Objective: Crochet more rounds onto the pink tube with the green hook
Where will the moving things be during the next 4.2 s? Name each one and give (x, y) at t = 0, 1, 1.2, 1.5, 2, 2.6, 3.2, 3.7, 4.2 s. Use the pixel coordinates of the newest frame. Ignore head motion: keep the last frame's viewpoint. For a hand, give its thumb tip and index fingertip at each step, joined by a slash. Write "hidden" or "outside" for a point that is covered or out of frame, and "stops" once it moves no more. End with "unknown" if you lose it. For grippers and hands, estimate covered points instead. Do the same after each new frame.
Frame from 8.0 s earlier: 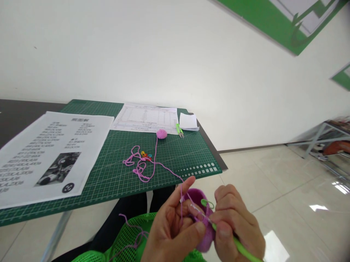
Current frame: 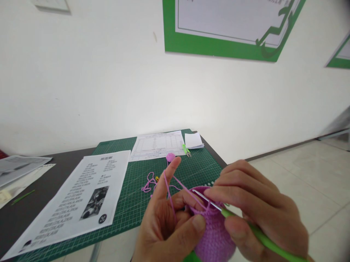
green crochet hook: (252, 228) (263, 258) (248, 251) (239, 239) (252, 251) outside (259, 247) (235, 237) (251, 224)
pink crocheted tube: (212, 227) (217, 242) (205, 223) (195, 204) (211, 236) (215, 244) (217, 245) (188, 199) (193, 208)
left hand: (203, 212)/(177, 162) (214, 228)/(182, 164) (212, 211)/(174, 163) (203, 200)/(160, 166) (207, 221)/(181, 169) (208, 225)/(183, 170) (211, 225)/(185, 169) (200, 194)/(151, 167) (198, 197)/(165, 163)
right hand: (223, 216)/(208, 205) outside (225, 234)/(242, 257) (210, 205)/(206, 220) (259, 261)/(215, 231) (248, 248)/(247, 256) (215, 214)/(216, 233) (201, 192)/(213, 223) (197, 185)/(214, 217)

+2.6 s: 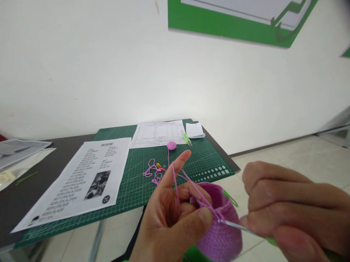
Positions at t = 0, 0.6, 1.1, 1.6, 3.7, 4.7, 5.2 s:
green crochet hook: (279, 244) (269, 226) (240, 217) (258, 205) (271, 196) (257, 193) (250, 191)
pink crocheted tube: (218, 223) (221, 223) (191, 182) (196, 190) (212, 211) (216, 201) (213, 195)
left hand: (212, 205)/(186, 155) (216, 205)/(188, 153) (205, 177)/(153, 150) (201, 179)/(167, 147) (208, 199)/(187, 155) (219, 192)/(187, 150) (202, 175)/(187, 156)
right hand: (260, 226)/(252, 233) (223, 195)/(221, 213) (206, 175)/(217, 204) (202, 168)/(219, 198) (261, 170)/(263, 204) unknown

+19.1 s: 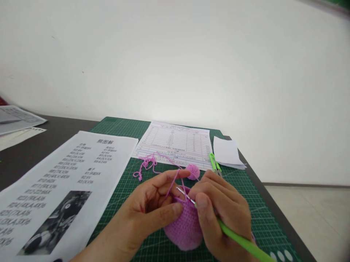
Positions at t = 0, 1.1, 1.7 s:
green crochet hook: (225, 229) (215, 214) (214, 225)
left hand: (186, 202)/(190, 172) (191, 208)/(189, 174) (192, 222)/(197, 185)
right hand: (198, 193)/(191, 213) (203, 198)/(190, 221) (202, 215)/(197, 234)

